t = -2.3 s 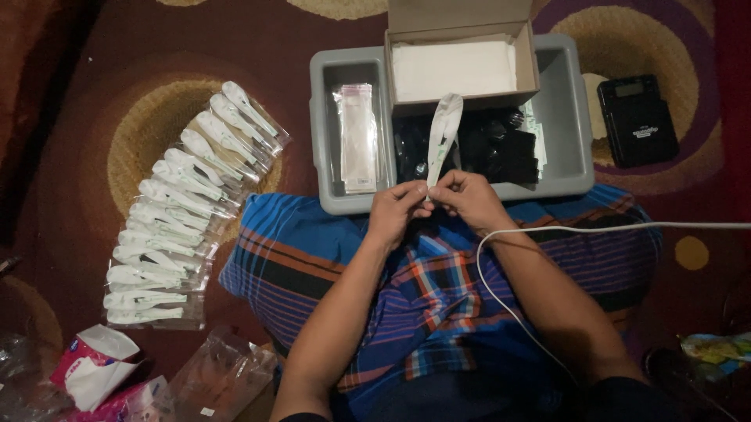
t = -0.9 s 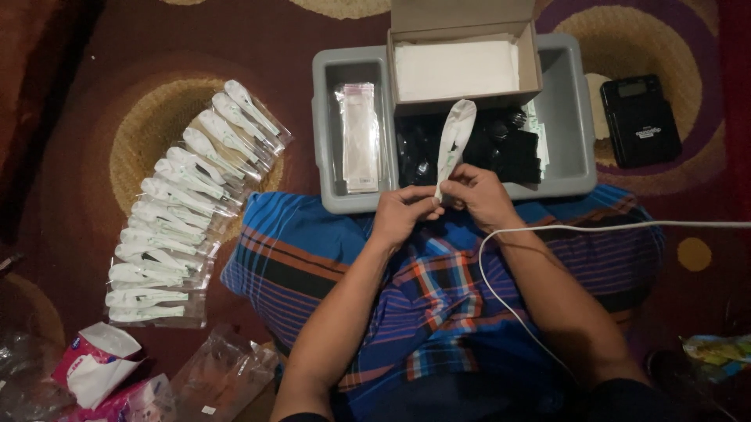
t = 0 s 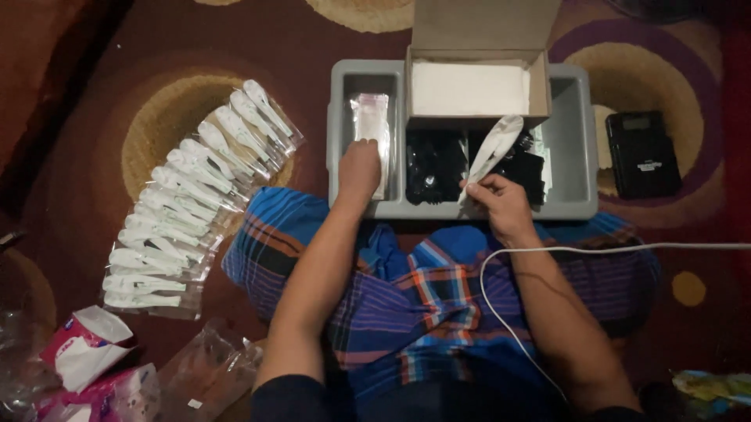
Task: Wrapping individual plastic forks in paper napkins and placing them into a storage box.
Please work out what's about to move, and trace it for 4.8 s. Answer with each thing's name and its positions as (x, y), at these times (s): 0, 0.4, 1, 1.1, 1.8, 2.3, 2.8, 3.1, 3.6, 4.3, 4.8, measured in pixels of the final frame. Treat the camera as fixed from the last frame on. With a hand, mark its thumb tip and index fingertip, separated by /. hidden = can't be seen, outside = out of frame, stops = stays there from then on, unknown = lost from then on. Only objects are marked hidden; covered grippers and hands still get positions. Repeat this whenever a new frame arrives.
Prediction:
napkin-wrapped plastic cutlery: (489, 156) (488, 156) (485, 157) (484, 159) (482, 160) (476, 162) (475, 164) (474, 161) (473, 164) stops
left hand: (371, 156)/(372, 149) (374, 156)/(375, 163) (370, 150)/(374, 153) (370, 151)/(374, 155) (381, 171)/(385, 164) (374, 169)/(375, 167) (373, 157)/(377, 149) (361, 155)/(370, 140) (361, 148)/(363, 131) (375, 155)/(373, 139) (357, 147)/(359, 132)
right hand: (466, 187)/(472, 188) (461, 187)/(468, 186) (458, 192)/(466, 190) (458, 193)/(465, 191) (455, 196)/(463, 194) (453, 198)/(462, 197) stops

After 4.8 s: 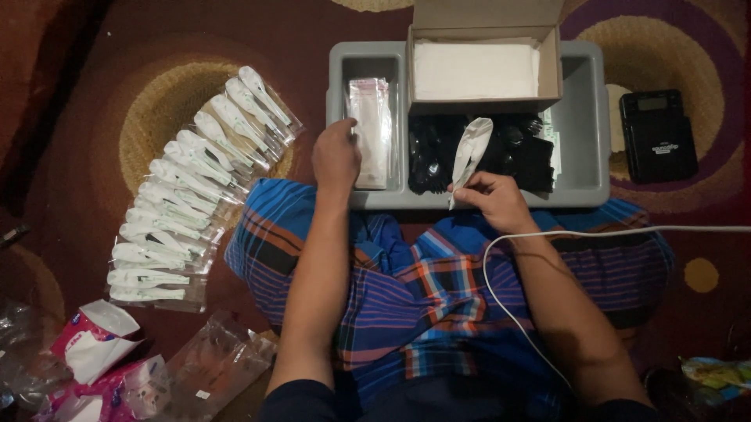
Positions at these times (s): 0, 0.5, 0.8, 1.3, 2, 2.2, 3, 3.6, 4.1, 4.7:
napkin-wrapped plastic cutlery: (468, 157) (482, 152) (458, 171) (446, 177) (489, 142) (477, 150) (432, 190) stops
clear plastic sleeve: (354, 127) (418, 176) (419, 199) (422, 202) (436, 157) (428, 156) (375, 151) (376, 149) (386, 147) (406, 145)
left hand: (353, 139)/(355, 123) (395, 176)/(403, 136) (402, 191)/(424, 168) (405, 181)/(427, 154) (433, 190)/(434, 194) (445, 186)/(443, 182) (380, 153)/(379, 150) (388, 152)/(383, 146) (396, 158)/(395, 155) (415, 175)/(410, 166)
right hand: (447, 193)/(457, 190) (454, 191)/(460, 184) (451, 213)/(457, 207) (443, 213)/(452, 209) (463, 179)/(469, 176) (454, 188)/(460, 181) (445, 224)/(446, 217) (443, 227)/(441, 218) (439, 230)/(440, 223) (442, 224)/(441, 216)

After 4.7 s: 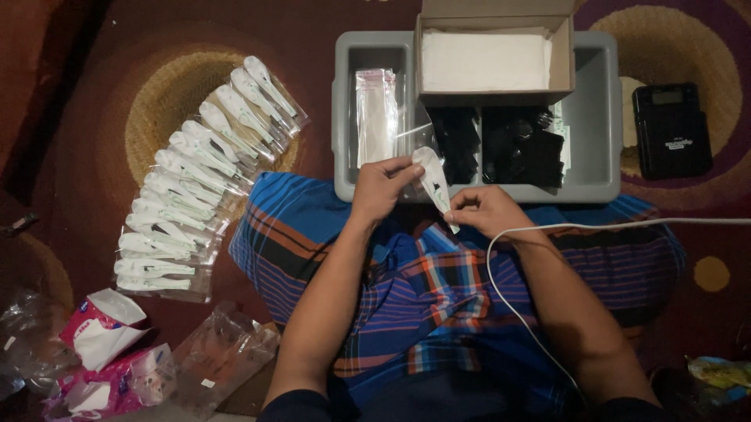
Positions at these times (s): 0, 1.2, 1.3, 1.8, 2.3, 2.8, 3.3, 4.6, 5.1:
napkin-wrapped plastic cutlery: (435, 185) (438, 167) (435, 168) (432, 169) (410, 153) (411, 149) (415, 143) (410, 139) (404, 134)
clear plastic sleeve: (413, 138) (432, 147) (431, 148) (427, 150) (402, 144) (407, 144) (417, 145) (412, 144) (409, 141)
left hand: (421, 170)/(417, 161) (444, 188)/(432, 185) (443, 184)/(431, 185) (438, 183)/(426, 178) (423, 158)/(410, 159) (428, 164)/(415, 161) (442, 171)/(429, 168) (439, 167)/(424, 168) (436, 164)/(420, 166)
right hand: (449, 220)/(448, 212) (447, 206)/(451, 184) (447, 208)/(450, 186) (444, 208)/(450, 182) (442, 209)/(443, 199) (445, 195)/(444, 194) (448, 190)/(446, 190) (454, 186)/(445, 178) (453, 189)/(445, 177)

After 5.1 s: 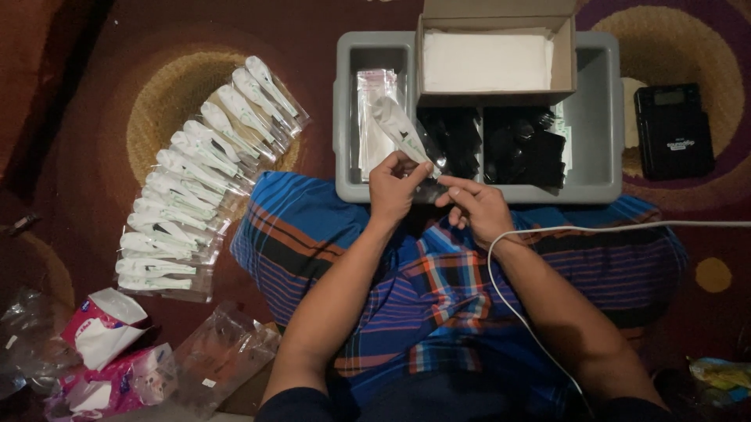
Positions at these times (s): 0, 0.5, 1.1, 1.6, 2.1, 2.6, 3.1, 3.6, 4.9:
napkin-wrapped plastic cutlery: (404, 135) (399, 132) (405, 127) (365, 114) (220, 118) (221, 122) (207, 133) stops
clear plastic sleeve: (408, 142) (405, 140) (409, 135) (371, 120) (230, 124) (228, 127) (213, 136) stops
left hand: (435, 165)/(419, 166) (435, 163)/(419, 165) (435, 165)/(418, 163) (391, 143)/(382, 141) (235, 147)/(234, 152) (232, 146)/(218, 146) (215, 152)/(203, 153) (218, 155)/(205, 153) (202, 152)/(199, 158)
right hand: (453, 189)/(445, 177) (452, 191)/(444, 176) (453, 194)/(444, 175) (443, 192)/(436, 191) (443, 191)/(436, 191) (414, 241)/(416, 235) (411, 238)/(413, 235) (409, 238)/(415, 239) (413, 234)/(413, 233)

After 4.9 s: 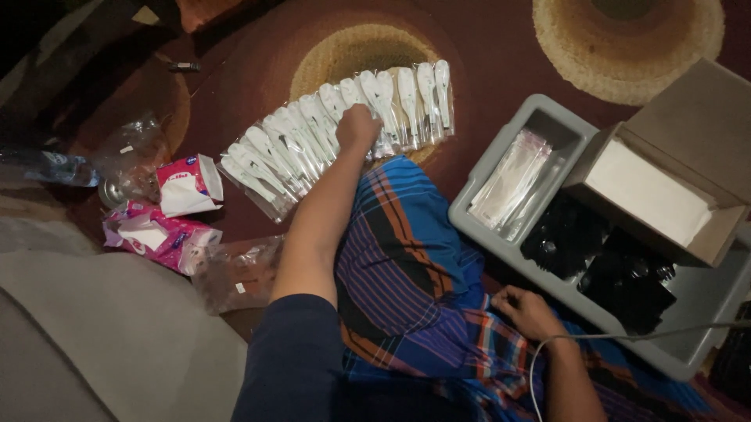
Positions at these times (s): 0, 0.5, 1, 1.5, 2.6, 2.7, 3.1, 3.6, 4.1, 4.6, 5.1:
napkin-wrapped plastic cutlery: (375, 105) (373, 101) (389, 117) stops
clear plastic sleeve: (378, 111) (376, 107) (390, 123) stops
black plastic fork: hidden hidden hidden hidden (692, 303) (697, 304) (642, 313) hidden hidden hidden hidden
left hand: (376, 121)/(370, 123) (388, 137)/(387, 118) (394, 136)/(392, 116) (514, 198)/(506, 184) (540, 243)/(531, 239) (540, 244)/(530, 239) (545, 240)/(528, 231) (505, 222)/(508, 212) (513, 228)/(509, 220) (519, 232)/(516, 220) (528, 240)/(522, 230)
right hand: (500, 308)/(497, 306) (497, 308)/(496, 307) (497, 304)/(498, 303) (504, 318)/(508, 318) (696, 318)/(697, 311) (702, 320)/(706, 315) (643, 330)/(650, 312) (628, 329)/(634, 315) (621, 325)/(625, 304) (643, 317)/(647, 305) (719, 253)/(724, 242)

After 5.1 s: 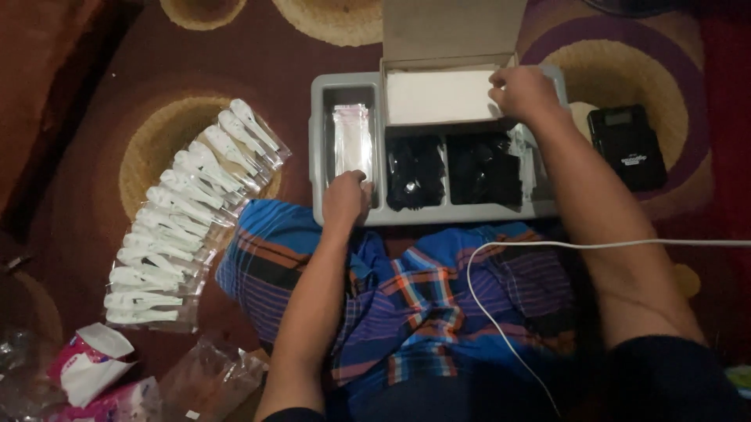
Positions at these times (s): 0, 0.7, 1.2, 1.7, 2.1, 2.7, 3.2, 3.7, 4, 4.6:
white paper napkin: (441, 96) (439, 98) (440, 93) (440, 95) (441, 97) (441, 99) (454, 92) (480, 94) (462, 161) (434, 226)
left hand: (368, 188)/(362, 182) (371, 186)/(365, 183) (371, 186)/(364, 182) (371, 186)/(364, 183) (370, 187)/(365, 182) (370, 188)/(365, 182) (370, 188)/(364, 185) (382, 181)/(378, 159) (419, 207)/(397, 164) (417, 196)/(417, 186)
right hand: (497, 93)/(497, 82) (484, 113)/(480, 110) (484, 104)/(487, 100) (491, 102)/(491, 100) (472, 113)/(478, 114) (471, 113)/(477, 113) (481, 86)/(485, 86) (517, 75)/(516, 71) (495, 149)/(489, 152) (458, 209)/(450, 207)

